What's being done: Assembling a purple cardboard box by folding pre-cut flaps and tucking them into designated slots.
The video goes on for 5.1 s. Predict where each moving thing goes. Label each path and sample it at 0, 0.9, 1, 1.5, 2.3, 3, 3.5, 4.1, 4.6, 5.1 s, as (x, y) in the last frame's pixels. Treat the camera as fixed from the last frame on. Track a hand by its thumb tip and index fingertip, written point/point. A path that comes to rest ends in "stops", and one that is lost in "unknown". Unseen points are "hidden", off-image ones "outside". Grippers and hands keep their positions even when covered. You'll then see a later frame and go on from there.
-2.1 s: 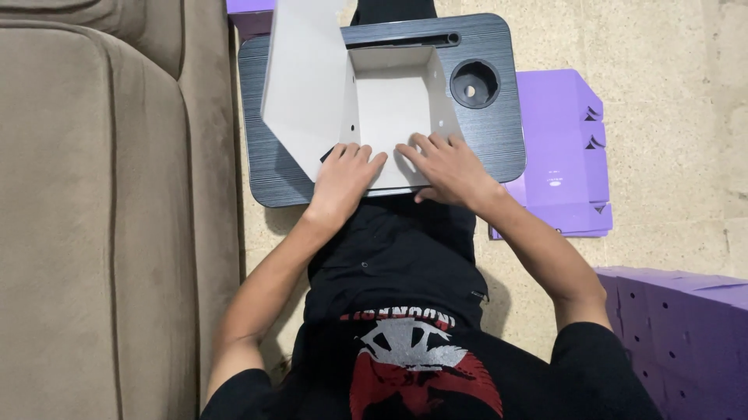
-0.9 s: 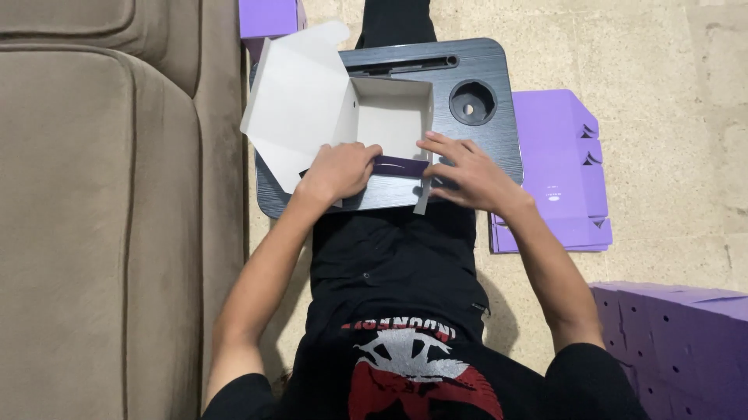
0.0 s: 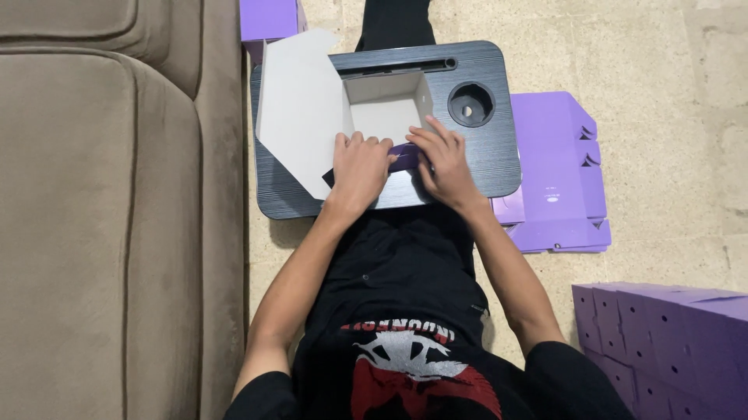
purple cardboard box: (386, 124) (383, 127) (383, 128) (382, 123) (374, 106) (380, 104) (381, 105) (371, 134) (387, 134) (387, 131)
left hand: (392, 159)/(387, 153) (363, 219)/(357, 188) (355, 212)/(355, 178) (379, 190)/(376, 165) (355, 101)/(330, 89) (365, 104)/(338, 80) (359, 109)/(350, 86) (348, 151)/(335, 155) (346, 130)/(338, 95) (352, 123)/(327, 80)
right hand: (419, 153)/(405, 136) (408, 159)/(403, 152) (406, 161)/(404, 157) (406, 162)/(400, 150) (411, 105)/(409, 78) (415, 99)/(409, 71) (415, 100)/(408, 74) (367, 189)/(361, 163) (431, 108)/(431, 90) (430, 111)/(433, 89)

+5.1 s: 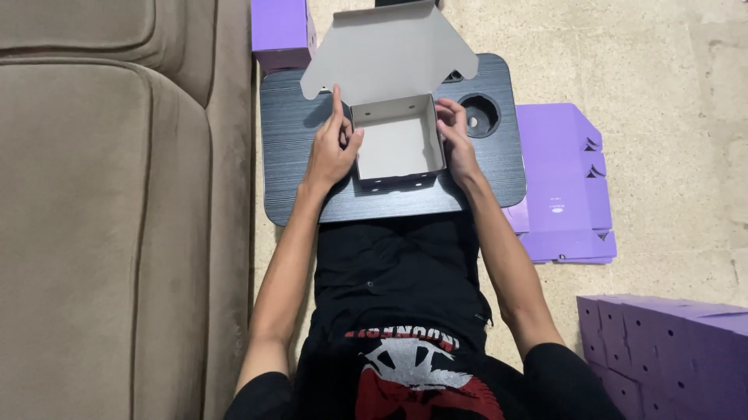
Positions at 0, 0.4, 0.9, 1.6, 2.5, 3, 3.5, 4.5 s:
left hand: (361, 132)/(337, 90) (353, 124)/(338, 88) (357, 126)/(313, 81) (351, 126)/(320, 80) (352, 139)/(330, 93) (340, 149)/(356, 135) (355, 168)/(356, 153) (356, 169)/(360, 162)
right hand: (437, 121)/(441, 99) (438, 126)/(448, 101) (432, 125)/(453, 96) (436, 123)/(450, 90) (454, 113)/(457, 82) (452, 144)/(438, 117) (430, 161)/(431, 141) (437, 160)/(433, 152)

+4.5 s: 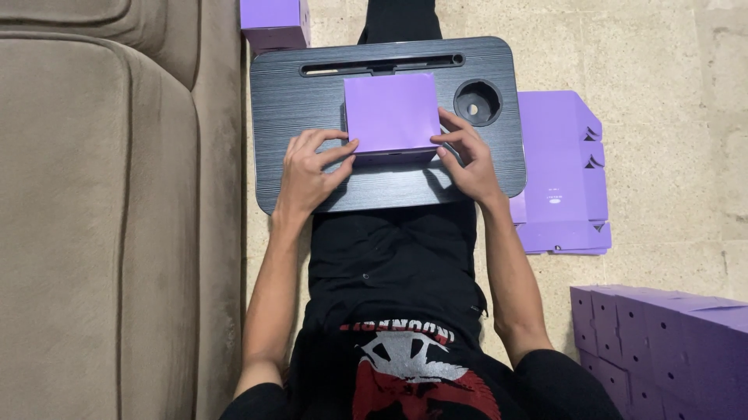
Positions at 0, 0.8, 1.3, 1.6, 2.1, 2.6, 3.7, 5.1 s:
purple cardboard box: (392, 118) (388, 117) outside outside outside outside outside outside
left hand: (353, 157)/(357, 149) (377, 169)/(340, 121) (305, 71)/(243, 16) (299, 34)/outside outside outside (273, 1)/outside outside
right hand: (438, 148)/(433, 140) (437, 138)/(436, 115) unknown

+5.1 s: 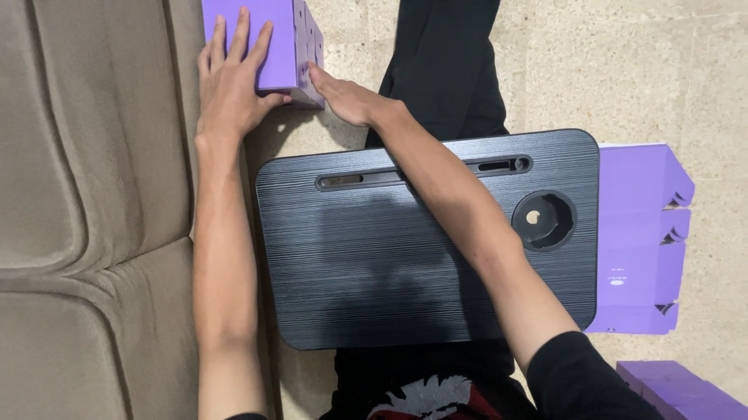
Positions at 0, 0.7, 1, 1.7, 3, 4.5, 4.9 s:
purple cardboard box: (255, 41) (252, 45) (252, 45) (260, 24) stops
flat purple and white box blank: (633, 238) (633, 238) (633, 238) (617, 229) (538, 176) (412, 231) (414, 243)
left hand: (286, 99)/(268, 21) (301, 100)/(261, 17) (286, 96)/(263, 19) (346, 146)/(319, 76) outside/(427, 346) (429, 300)/(424, 260) (442, 324)/(478, 292)
right hand: (310, 73)/(305, 61) (347, 8)/(316, 21) outside/(412, 10) (563, 267)/(600, 237) (726, 311)/(733, 314) (518, 412)/(488, 382) outside

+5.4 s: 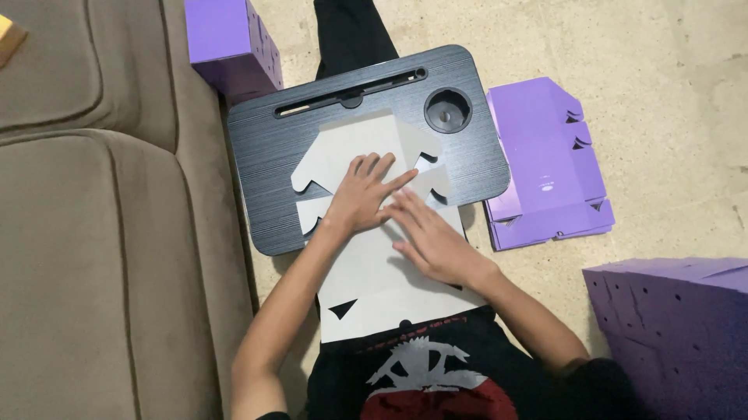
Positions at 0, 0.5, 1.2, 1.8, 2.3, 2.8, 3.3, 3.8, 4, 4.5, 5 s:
left hand: (404, 206)/(415, 172) (380, 173)/(374, 145) (381, 176)/(371, 144) (379, 171)/(368, 140) (381, 167)/(370, 137) (376, 170)/(363, 131) (362, 162)/(341, 128) (371, 156)/(355, 121) (367, 152)/(356, 121) (371, 144)/(349, 117) (375, 142)/(349, 117)
right hand: (391, 249)/(383, 211) (409, 215)/(410, 183) (370, 144)/(376, 112) (371, 140)/(367, 113) (375, 136)/(364, 116) (367, 141)/(357, 120) (376, 139)/(365, 119) (377, 138)/(376, 117) (368, 138)/(363, 121) (376, 127)/(367, 110) (394, 124)/(390, 106)

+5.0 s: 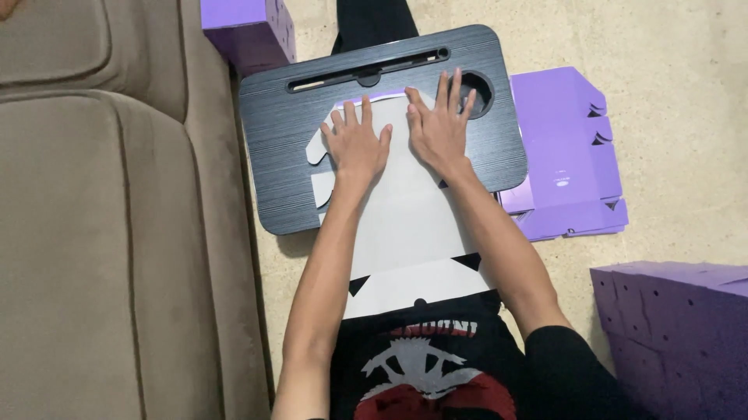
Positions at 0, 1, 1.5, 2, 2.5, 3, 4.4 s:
left hand: (389, 124)/(364, 97) (365, 114)/(364, 86) (384, 143)/(395, 124) (405, 124)/(398, 106) (421, 137)/(395, 101) (393, 111)/(397, 114) (396, 121)/(399, 109)
right hand: (411, 107)/(407, 87) (415, 104)/(408, 87) (435, 96)/(427, 85) (433, 103)/(430, 81) (450, 89)/(427, 84) (410, 139)/(407, 107) (422, 81)/(428, 70)

